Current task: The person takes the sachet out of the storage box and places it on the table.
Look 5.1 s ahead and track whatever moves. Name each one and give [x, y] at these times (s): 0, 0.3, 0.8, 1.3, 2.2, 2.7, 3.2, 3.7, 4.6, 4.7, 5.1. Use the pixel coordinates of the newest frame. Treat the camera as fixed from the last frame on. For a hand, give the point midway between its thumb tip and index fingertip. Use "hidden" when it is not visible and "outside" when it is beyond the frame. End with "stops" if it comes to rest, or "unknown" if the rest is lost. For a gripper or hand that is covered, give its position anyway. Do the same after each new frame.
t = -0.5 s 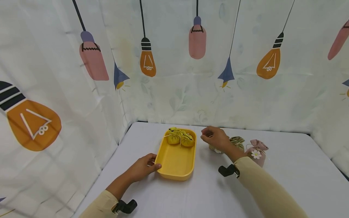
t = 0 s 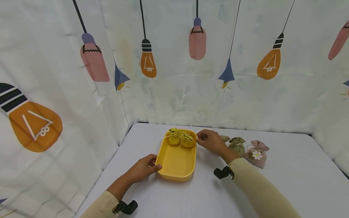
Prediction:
yellow drawstring sachet: [188, 141] [188, 141] [188, 141] [187, 141] [187, 143] [188, 140] [202, 141] [212, 144] [226, 147] [227, 148] [232, 150]
right hand: [192, 140] [189, 141] [184, 142] [184, 142] [187, 136] [190, 133] [200, 133] [210, 135] [227, 139] [228, 140] [234, 143]

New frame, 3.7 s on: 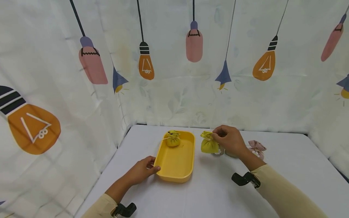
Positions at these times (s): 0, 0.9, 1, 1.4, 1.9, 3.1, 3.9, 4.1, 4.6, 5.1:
yellow drawstring sachet: [209, 144] [223, 147] [223, 147] [228, 149] [230, 152] [227, 161] stops
right hand: [208, 136] [225, 140] [226, 140] [231, 143] [235, 146] [219, 140] [204, 136] [202, 136] [195, 136] [190, 137]

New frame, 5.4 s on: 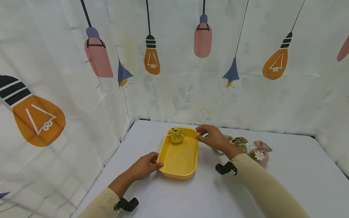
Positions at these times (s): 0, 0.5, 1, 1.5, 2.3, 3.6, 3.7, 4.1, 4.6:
yellow drawstring sachet: [177, 137] [177, 137] [177, 137] [177, 137] [176, 137] [189, 137] [191, 137] [195, 136] [200, 136]
right hand: [190, 135] [186, 134] [184, 133] [180, 133] [177, 133] [184, 129] [185, 129] [190, 127] [198, 127]

